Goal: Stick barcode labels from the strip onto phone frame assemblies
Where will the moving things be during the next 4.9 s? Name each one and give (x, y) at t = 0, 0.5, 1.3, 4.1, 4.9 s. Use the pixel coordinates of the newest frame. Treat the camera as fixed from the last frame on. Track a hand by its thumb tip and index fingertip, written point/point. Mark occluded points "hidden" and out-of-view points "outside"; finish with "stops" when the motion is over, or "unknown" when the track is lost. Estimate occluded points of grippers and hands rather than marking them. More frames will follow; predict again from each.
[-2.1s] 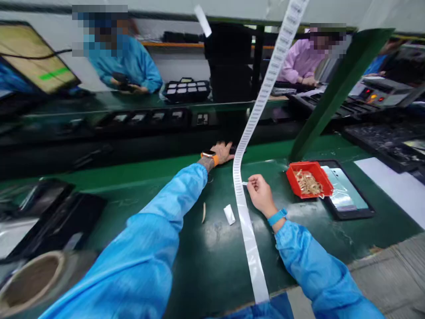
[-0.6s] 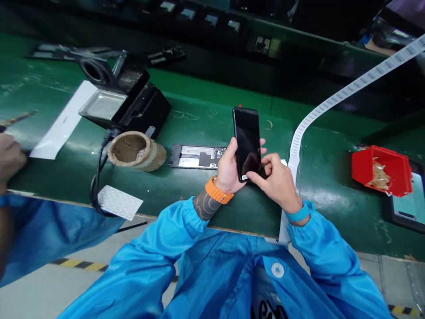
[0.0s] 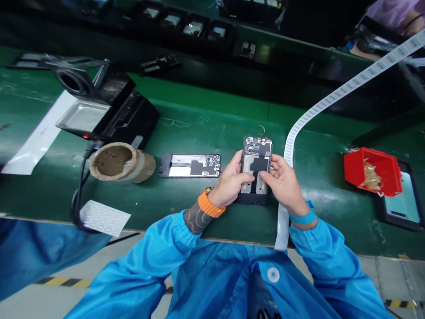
black phone frame assembly: (255, 170) (255, 178) (250, 178) (240, 168) (247, 171)
left hand: (256, 178)/(256, 151) (261, 173)/(260, 160) (241, 151)/(262, 160) (219, 140)/(250, 145) (221, 144)/(246, 146)
right hand: (259, 171)/(264, 155) (262, 164)/(272, 178) (262, 174)/(260, 176) (380, 160)/(362, 146) (259, 179)/(254, 173)

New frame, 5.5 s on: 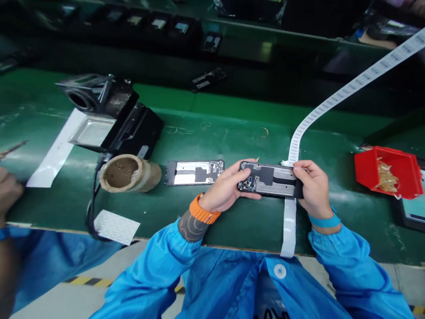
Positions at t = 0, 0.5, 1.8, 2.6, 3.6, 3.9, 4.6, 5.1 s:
black phone frame assembly: (270, 180) (273, 180) (249, 183) (251, 185) (247, 186) (253, 193) (254, 195) (252, 197)
small white sticker backing sheet: (287, 164) (287, 164) (287, 164) (287, 164) (278, 175) (277, 179) (283, 183) (281, 186)
left hand: (250, 168)/(257, 160) (251, 168)/(256, 168) (222, 149)/(240, 145) (224, 149)/(240, 146) (242, 158)/(260, 160) (256, 176)/(268, 178) (259, 179)/(270, 183) (256, 173)/(272, 180)
right hand: (294, 166)/(296, 166) (295, 165)/(296, 166) (261, 194)/(257, 187) (261, 191)/(257, 184) (280, 173)/(278, 172) (279, 178)/(273, 176) (281, 179)/(277, 179) (282, 178)/(274, 177)

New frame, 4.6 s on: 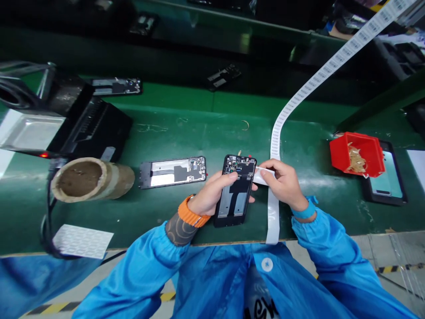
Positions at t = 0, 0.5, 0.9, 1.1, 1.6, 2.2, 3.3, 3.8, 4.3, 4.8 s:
small white sticker backing sheet: (263, 175) (260, 178) (260, 178) (261, 179) (260, 178) (260, 178) (251, 165) (257, 162) stops
left hand: (238, 173)/(251, 177) (235, 168)/(253, 174) (237, 168)/(253, 173) (239, 169)/(253, 174) (239, 167)/(253, 176) (243, 172)/(254, 174) (238, 163)/(243, 169) (228, 167)/(256, 176) (218, 160)/(256, 166) (222, 156)/(256, 167)

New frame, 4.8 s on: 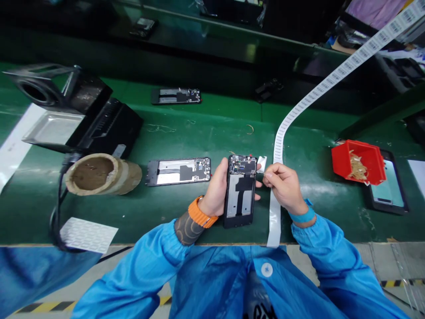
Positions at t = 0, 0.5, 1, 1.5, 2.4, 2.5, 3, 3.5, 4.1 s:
black phone frame assembly: (240, 191) (243, 193) (244, 197) (238, 184) (232, 180) (239, 176) (231, 182) (237, 197) (237, 199)
left hand: (229, 155)/(261, 167) (241, 165)/(261, 175) (247, 167)/(259, 160) (223, 152)/(242, 153) (220, 152)/(228, 156) (219, 150)/(230, 151) (214, 148)/(235, 142) (244, 160)/(249, 155) (247, 163)/(250, 157)
right hand: (265, 171)/(266, 178) (259, 178)/(261, 185) (251, 179)/(255, 184) (264, 172)/(261, 173) (248, 189)/(250, 185) (248, 185)/(254, 172) (250, 176)/(254, 175) (238, 191)/(243, 197) (235, 192)/(245, 197)

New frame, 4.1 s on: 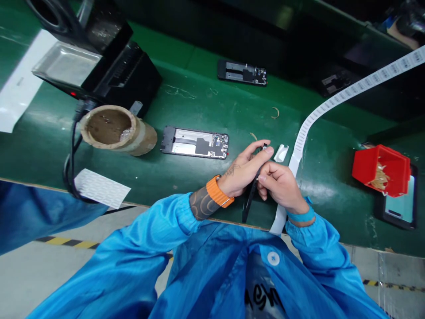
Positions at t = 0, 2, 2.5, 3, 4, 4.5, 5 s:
black phone frame assembly: (253, 183) hidden (257, 8) stops
black phone frame assembly: (337, 82) (337, 82) (350, 67) (358, 58) (257, 155) (255, 152) (245, 131)
right hand: (256, 175)/(262, 182) (337, 154)/(333, 154) (324, 155)/(322, 154) (330, 153)/(326, 153) unknown

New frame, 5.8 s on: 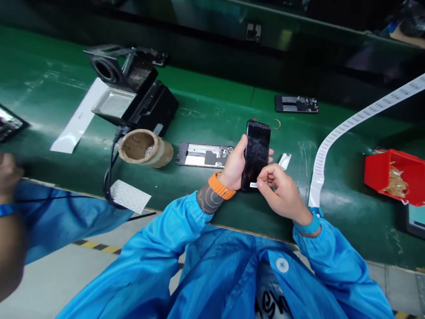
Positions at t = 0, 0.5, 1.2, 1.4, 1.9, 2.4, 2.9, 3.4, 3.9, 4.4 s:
black phone frame assembly: (256, 156) (251, 154) (251, 156) (252, 152) (249, 152) (240, 149) (242, 156) (241, 157) (256, 154) (259, 168)
small white barcode label: (254, 185) (266, 174) (286, 161) (293, 157) (282, 156) (271, 162) (237, 193) (235, 195) hidden hidden
left hand: (243, 135)/(269, 145) (236, 131)/(266, 138) (231, 131)/(263, 138) (229, 130)/(267, 131) (228, 128)/(264, 131) (240, 136)/(247, 143) (250, 143)/(255, 150) (249, 144)/(252, 152) (237, 128)/(252, 134) (243, 136)/(280, 143)
right hand: (257, 182)/(260, 182) (269, 173)/(275, 171) (257, 184)/(256, 179) (269, 182)/(272, 175) (279, 171)/(283, 163) (266, 183)/(267, 181) (240, 190)/(246, 190) (236, 192)/(243, 190) (265, 171)/(268, 158) (265, 172)/(280, 152)

